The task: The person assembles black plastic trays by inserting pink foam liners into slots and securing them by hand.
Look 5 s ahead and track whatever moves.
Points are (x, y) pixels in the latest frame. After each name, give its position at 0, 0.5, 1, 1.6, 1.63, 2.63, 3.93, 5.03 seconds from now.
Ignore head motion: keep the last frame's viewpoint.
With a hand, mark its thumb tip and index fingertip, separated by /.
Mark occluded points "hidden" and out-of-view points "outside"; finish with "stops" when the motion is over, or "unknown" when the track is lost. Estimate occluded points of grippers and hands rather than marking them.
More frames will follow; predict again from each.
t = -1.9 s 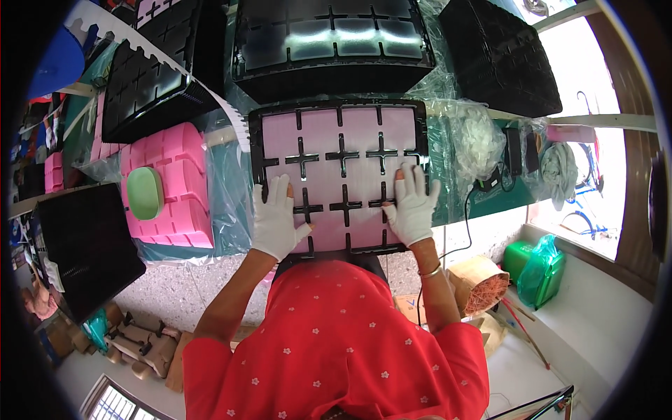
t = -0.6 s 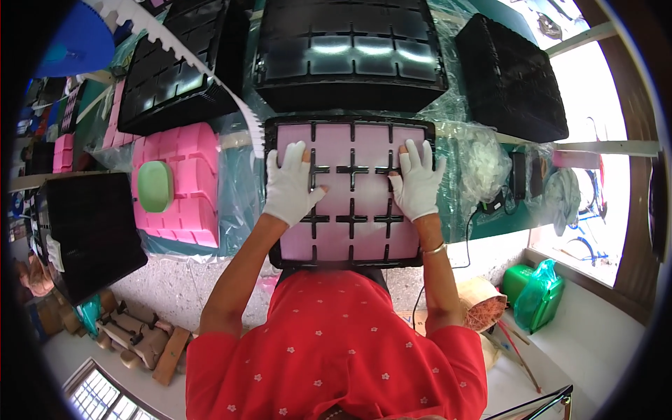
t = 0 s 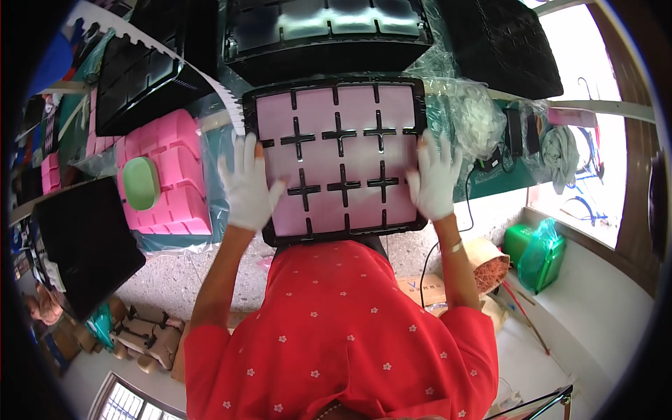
black plastic tray with pink liner: (339, 159) (344, 159) (346, 161) (357, 152) (361, 150) outside outside outside
left hand: (286, 185)/(261, 149) (282, 248)/(272, 217) (268, 201)/(255, 195) (258, 199)/(251, 183) (262, 196)/(254, 178) (231, 26)/(233, 2) (230, 18)/(233, 0) (264, 179)/(268, 170)
right hand: (407, 175)/(418, 145) (418, 222)/(426, 203) (438, 188)/(436, 189) (460, 127)/(464, 107) (463, 120)/(470, 101) (426, 9)/(424, 8) (421, 4)/outside (369, 125)/(365, 118)

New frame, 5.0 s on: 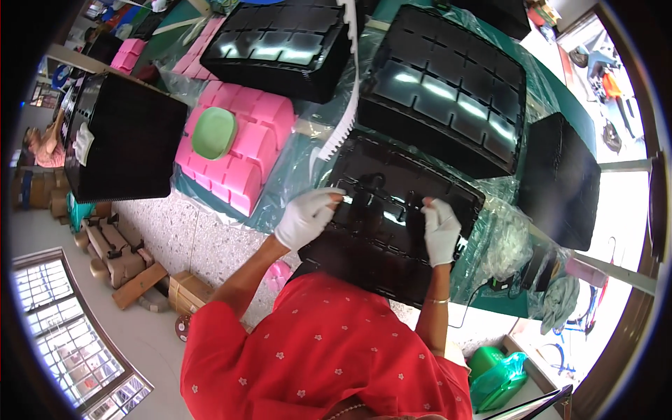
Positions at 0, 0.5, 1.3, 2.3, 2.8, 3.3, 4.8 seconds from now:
white notched adhesive strip: (350, 110) (342, 101) (304, 117) (345, 129) (344, 132) (346, 129) (320, 123)
left hand: (331, 207)/(337, 202) (328, 147)/(328, 140) (324, 177)/(336, 168) (345, 190)/(353, 185) (335, 199)/(341, 193) (335, 207)/(342, 199) (343, 190)/(351, 182)
right hand: (428, 209)/(428, 202) (339, 239)/(339, 233) (328, 221)/(345, 187) (359, 221)/(365, 217) (456, 217)/(459, 216) (455, 209)/(459, 209) (362, 224)/(363, 225)

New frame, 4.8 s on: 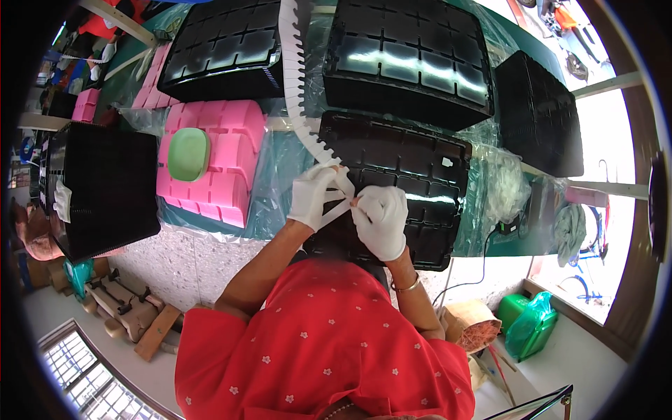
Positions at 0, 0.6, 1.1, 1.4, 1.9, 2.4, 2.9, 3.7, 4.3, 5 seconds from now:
white notched adhesive strip: (296, 105) (243, 113) (232, 123) (221, 130) (277, 132) (250, 146) (239, 175) (283, 164) (410, 198) (402, 187)
small white adhesive tab: hidden hidden hidden hidden hidden (347, 220) (333, 232) stops
left hand: (334, 172)/(339, 163) (291, 193)/(296, 184) (292, 195)/(296, 183) (294, 182)/(301, 170) (318, 190)/(327, 181) (297, 180)/(302, 172) (273, 204)/(282, 198) (319, 197)/(332, 193) (350, 208)/(357, 206) (344, 206)/(349, 207)
right hand: (361, 200)/(364, 200) (349, 142)/(357, 143) (352, 151)/(360, 139) (342, 163)/(348, 149) (333, 196)/(336, 186) (355, 227)/(359, 226) (337, 231)/(342, 232) (355, 235)/(359, 226) (361, 242)/(364, 246) (431, 240)/(435, 241)

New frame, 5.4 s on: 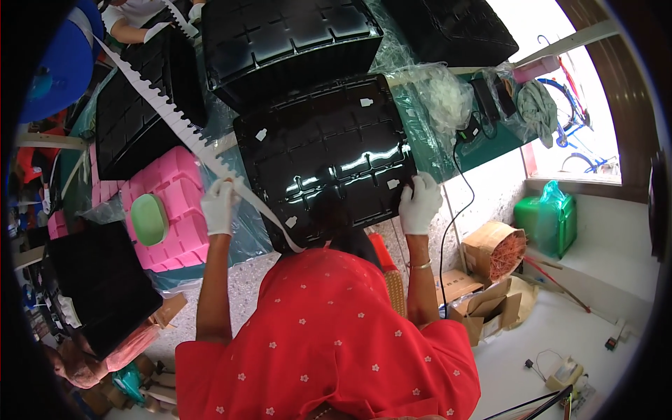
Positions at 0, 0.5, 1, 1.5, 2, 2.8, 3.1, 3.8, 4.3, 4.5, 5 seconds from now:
white notched adhesive strip: (184, 131) (129, 117) (174, 81) stops
left hand: (227, 181)/(232, 178) (153, 143)/(156, 136) (235, 161)/(224, 144) (366, 124)/(364, 106) (360, 113)/(361, 110) (358, 112)/(358, 110) (358, 119)/(359, 112) (359, 132)/(355, 114) (357, 162)/(355, 151) (381, 197)/(384, 189) (380, 208)/(387, 190)
right hand: (408, 185)/(414, 178) (390, 201)/(397, 185) (390, 121)/(392, 111) (379, 115)/(377, 106) (377, 117)/(377, 105) (373, 112)/(372, 104) (367, 112)/(368, 104) (363, 110)/(364, 108) (455, 107)/(458, 101) (411, 172)/(409, 162) (397, 197)/(398, 188)

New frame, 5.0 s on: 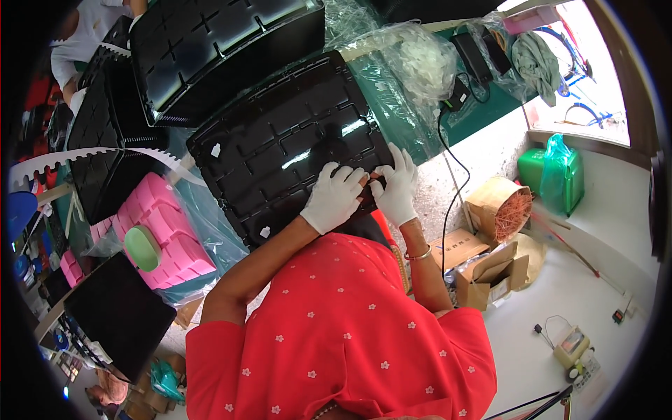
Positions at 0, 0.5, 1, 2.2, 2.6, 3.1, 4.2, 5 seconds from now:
left hand: (358, 199)/(363, 179) (359, 200)/(361, 181) (350, 208)/(350, 194) (240, 168)/(226, 148) (240, 167)/(226, 151) (236, 171)/(225, 154) (266, 247)/(267, 235) (281, 252)/(274, 237)
right hand: (376, 183)/(377, 173) (370, 181)/(370, 175) (436, 76)/(437, 75) (240, 137)/(233, 133) (240, 139)/(237, 136) (231, 145)/(229, 142) (298, 187)/(289, 181) (285, 225)/(279, 217)

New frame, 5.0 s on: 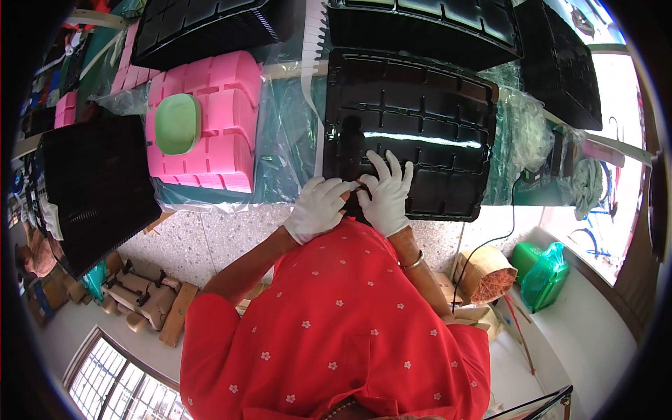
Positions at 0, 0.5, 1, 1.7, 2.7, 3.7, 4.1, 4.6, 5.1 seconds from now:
green plastic dish: (177, 124) (177, 124) (177, 124) (177, 124) (168, 145) stops
pink slotted foam liner: (208, 124) (208, 124) (208, 124) (208, 124) (203, 123) (270, 134) (383, 144) (405, 145) (402, 142)
left hand: (340, 214)/(344, 195) (342, 212)/(346, 196) (341, 213)/(341, 200) (194, 166)/(192, 168) (181, 166)/(190, 160) (237, 157)/(243, 145) (328, 160)/(332, 161) (340, 141)/(336, 146) (337, 143)/(333, 144)
right hand: (363, 191)/(362, 180) (359, 190)/(362, 187) (465, 168)/(467, 170) (374, 141)/(364, 128) (228, 111)/(232, 110) (344, 106)/(350, 99) (495, 148)/(452, 123) (463, 158)/(460, 155) (458, 159)/(461, 157)

